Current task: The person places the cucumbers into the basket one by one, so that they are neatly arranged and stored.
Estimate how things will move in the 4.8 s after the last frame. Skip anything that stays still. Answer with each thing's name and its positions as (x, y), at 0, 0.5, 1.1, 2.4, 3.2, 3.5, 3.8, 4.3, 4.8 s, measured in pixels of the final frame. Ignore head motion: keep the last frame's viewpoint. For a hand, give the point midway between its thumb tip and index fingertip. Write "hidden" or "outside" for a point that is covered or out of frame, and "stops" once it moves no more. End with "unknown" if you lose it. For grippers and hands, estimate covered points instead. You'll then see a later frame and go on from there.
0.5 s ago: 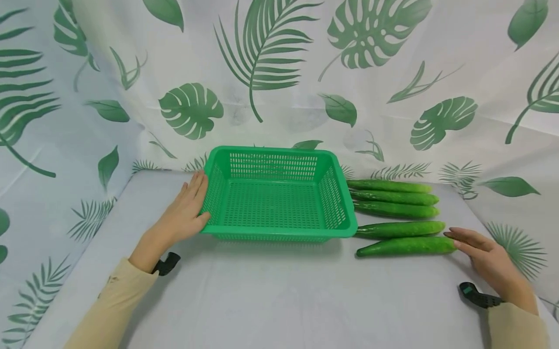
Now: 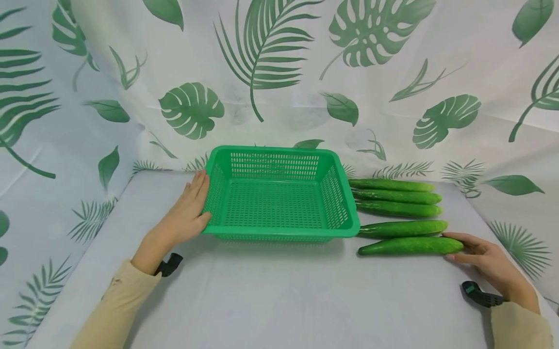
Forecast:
green cucumber: (411, 246) (414, 247) (421, 242) (435, 194) (389, 146) (349, 132) (314, 130) (279, 155) (271, 171)
right hand: (451, 243) (456, 247) (470, 242) (491, 202) (442, 153) (397, 136) (361, 132) (322, 151) (311, 165)

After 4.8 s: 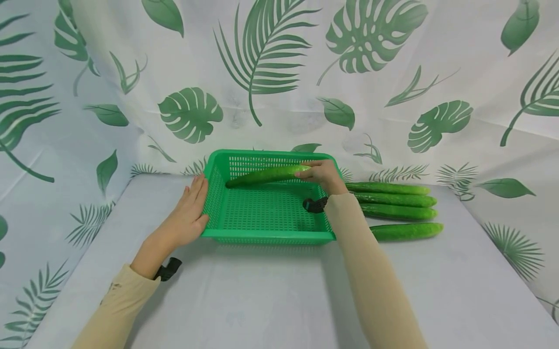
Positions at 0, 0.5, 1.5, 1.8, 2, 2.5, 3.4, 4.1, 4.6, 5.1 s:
green cucumber: (398, 232) (398, 232) (398, 232) (398, 232) (398, 232) (398, 232) (400, 232) (403, 233) (407, 228) (418, 218)
right hand: (308, 168) (308, 180) (325, 147) (365, 134) (399, 138) (459, 178) (439, 225) (433, 232) (442, 232) (460, 223)

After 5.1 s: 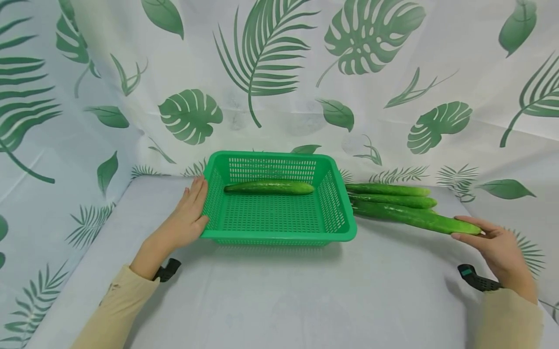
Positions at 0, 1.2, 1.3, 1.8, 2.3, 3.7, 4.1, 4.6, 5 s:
green cucumber: (417, 218) (390, 155) (380, 152) (324, 143) (281, 159) (270, 198) stops
right hand: (460, 224) (436, 165) (426, 160) (369, 147) (321, 157) (311, 191) (314, 178) (347, 165) (403, 175)

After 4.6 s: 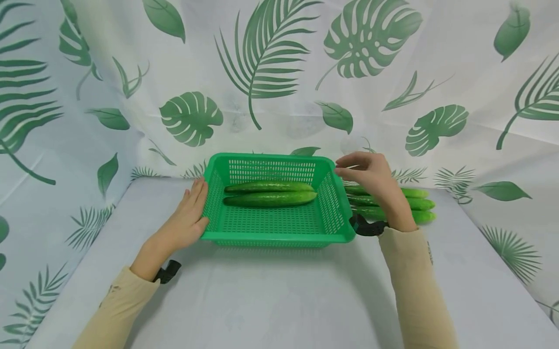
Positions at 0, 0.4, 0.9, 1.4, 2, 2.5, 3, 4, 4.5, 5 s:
green cucumber: (381, 214) (381, 214) (381, 214) (392, 214) (390, 214) (393, 215) (398, 214) (412, 187) (392, 171) (346, 176)
right hand: (346, 167) (401, 177) (436, 190) (431, 205) (416, 217) (419, 220) (427, 218) (449, 197) (433, 182) (387, 183)

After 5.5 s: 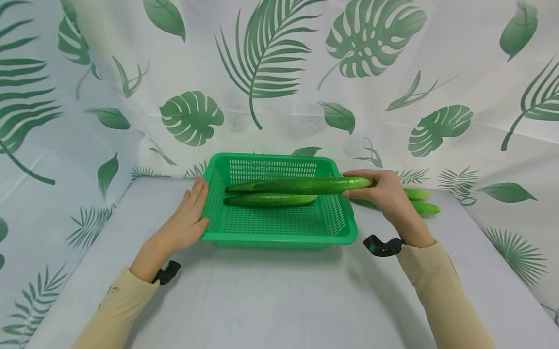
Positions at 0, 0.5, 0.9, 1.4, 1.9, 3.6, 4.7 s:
green cucumber: (306, 185) (284, 193) (272, 194) (269, 208) (270, 213) stops
green cucumber: (417, 208) (417, 208) (417, 208) (417, 208) (417, 208) (395, 205) (397, 211)
right hand: (352, 184) (318, 184) (307, 187) (315, 201) (321, 196) (439, 202) (427, 213)

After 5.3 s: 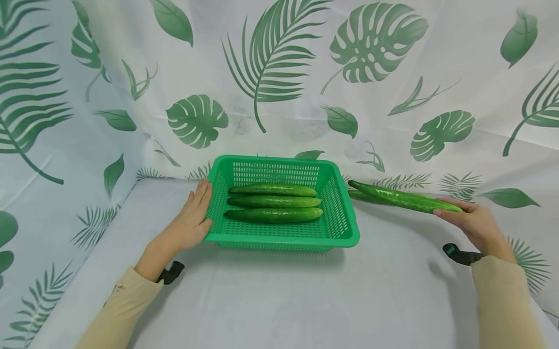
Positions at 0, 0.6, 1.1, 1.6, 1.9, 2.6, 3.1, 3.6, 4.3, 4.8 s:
green cucumber: (401, 196) (404, 171) (364, 162) (313, 184) (294, 206) (290, 227) (278, 224) (274, 227) stops

